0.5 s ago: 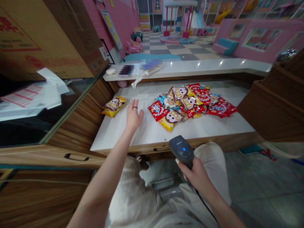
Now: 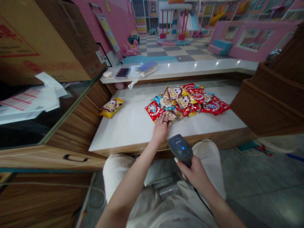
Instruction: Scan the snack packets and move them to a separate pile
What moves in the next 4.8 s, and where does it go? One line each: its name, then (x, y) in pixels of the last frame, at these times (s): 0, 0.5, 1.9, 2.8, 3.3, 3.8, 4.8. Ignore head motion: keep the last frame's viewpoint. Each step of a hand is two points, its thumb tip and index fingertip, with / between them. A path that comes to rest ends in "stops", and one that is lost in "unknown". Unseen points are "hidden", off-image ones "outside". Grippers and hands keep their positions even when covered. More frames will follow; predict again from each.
gray handheld barcode scanner: (181, 149) hidden (177, 144) (176, 144) (177, 145) (173, 145) (173, 146)
yellow snack packet: (171, 115) (154, 123) (130, 110) (118, 106) stops
red snack packet: (154, 110) (154, 110) (154, 110) (157, 110) (147, 112) (149, 121) (146, 119)
left hand: (170, 124)/(170, 115) (150, 120)/(152, 120) (131, 114)/(131, 107) (160, 116)/(155, 105) (145, 113)/(146, 109) (145, 118)/(146, 119) (141, 117)/(143, 117)

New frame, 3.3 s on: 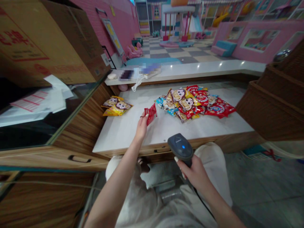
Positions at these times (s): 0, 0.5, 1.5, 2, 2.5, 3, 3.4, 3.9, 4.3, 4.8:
gray handheld barcode scanner: (181, 148) (177, 148) (176, 149) (179, 149) (182, 149) (188, 148) (186, 150) (178, 150) (172, 147) (169, 147)
red snack packet: (151, 114) (152, 124) (149, 122) (116, 103) stops
yellow snack packet: (179, 94) (179, 94) (179, 94) (179, 94) (179, 94) (179, 93) (163, 107) (155, 123) stops
left hand: (149, 115)/(149, 111) (149, 120)/(149, 121) (145, 119)/(146, 119) (122, 102)/(118, 98) (159, 107)/(155, 93) (178, 100)/(183, 90) (161, 109)/(160, 102) (157, 121)/(155, 120) (150, 117)/(153, 119) (151, 118)/(156, 118)
right hand: (176, 160)/(180, 164) (173, 159)/(176, 163) (172, 161)/(176, 165) (175, 160)/(179, 164) (178, 160)/(180, 163) (185, 160)/(187, 163) (181, 161)/(186, 166) (174, 161)/(177, 164) (169, 159)/(172, 161) (167, 159)/(171, 164)

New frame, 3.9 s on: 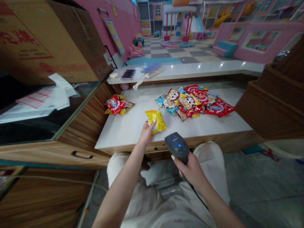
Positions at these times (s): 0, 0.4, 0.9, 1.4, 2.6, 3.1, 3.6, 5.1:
gray handheld barcode scanner: (177, 146) (171, 144) (169, 144) (172, 145) (182, 144) (194, 144) (188, 146) (171, 142)
yellow snack packet: (156, 121) (155, 121) (156, 121) (155, 119) (119, 111) stops
yellow snack packet: (189, 101) (189, 101) (189, 101) (189, 101) (189, 101) (189, 100) (167, 110) (160, 119)
left hand: (157, 119)/(155, 118) (151, 115)/(154, 117) (151, 116)/(156, 116) (152, 116)/(153, 114) (142, 107)/(133, 97) (192, 107)/(193, 98) (163, 108)/(163, 106) (157, 119)/(158, 118)
right hand: (174, 157)/(177, 160) (168, 155)/(171, 157) (166, 155)/(170, 160) (168, 156)/(171, 159) (178, 153)/(180, 156) (189, 154)/(192, 157) (185, 157)/(187, 159) (168, 153)/(170, 155)

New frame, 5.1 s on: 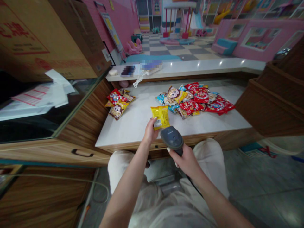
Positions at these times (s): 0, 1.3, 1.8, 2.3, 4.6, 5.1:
gray handheld barcode scanner: (172, 139) (184, 142) (195, 142) (186, 142) (174, 137) (174, 137)
yellow snack packet: (161, 117) (109, 107) stops
red snack packet: (191, 106) (191, 106) (195, 105) (168, 113) (162, 115) (161, 114)
left hand: (158, 117)/(159, 116) (171, 108)/(170, 97) (190, 110)/(192, 103) (162, 113)/(162, 113) (156, 113)/(159, 116) unknown
right hand: (169, 150)/(171, 152) (179, 153)/(182, 156) (190, 152)/(193, 156) (181, 153)/(185, 158) (169, 148)/(173, 151) (170, 148)/(173, 152)

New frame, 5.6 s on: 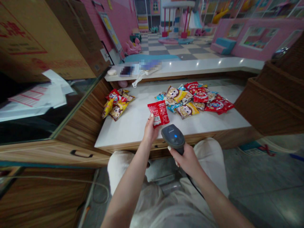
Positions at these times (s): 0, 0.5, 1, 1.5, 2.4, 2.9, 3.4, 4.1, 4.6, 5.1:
gray handheld barcode scanner: (173, 137) (172, 136) (172, 136) (172, 136) (181, 138) (188, 137) (183, 138) (177, 140) stops
red snack packet: (160, 114) (159, 114) (159, 114) (159, 114) (117, 95) (112, 97) stops
yellow snack packet: (176, 94) (176, 94) (176, 94) (176, 94) (176, 94) (177, 94) (162, 90) (157, 116) stops
right hand: (169, 149)/(173, 152) (168, 147)/(171, 149) (168, 147)/(171, 149) (168, 147)/(171, 150) (176, 148)/(180, 153) (183, 147)/(187, 151) unknown

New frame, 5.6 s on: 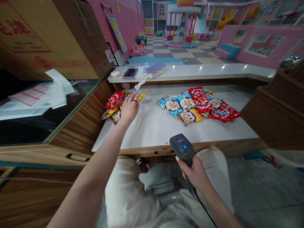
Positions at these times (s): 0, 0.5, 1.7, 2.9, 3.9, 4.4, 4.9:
yellow snack packet: (137, 98) (136, 105) stops
blue snack packet: (172, 104) (172, 104) (162, 121) (165, 124) (163, 125) stops
left hand: (140, 105)/(142, 98) (159, 109)/(159, 101) (155, 118)/(159, 119) (160, 120)/(160, 122) (160, 122)/(158, 120) (159, 122)/(156, 122) (161, 123)/(162, 121)

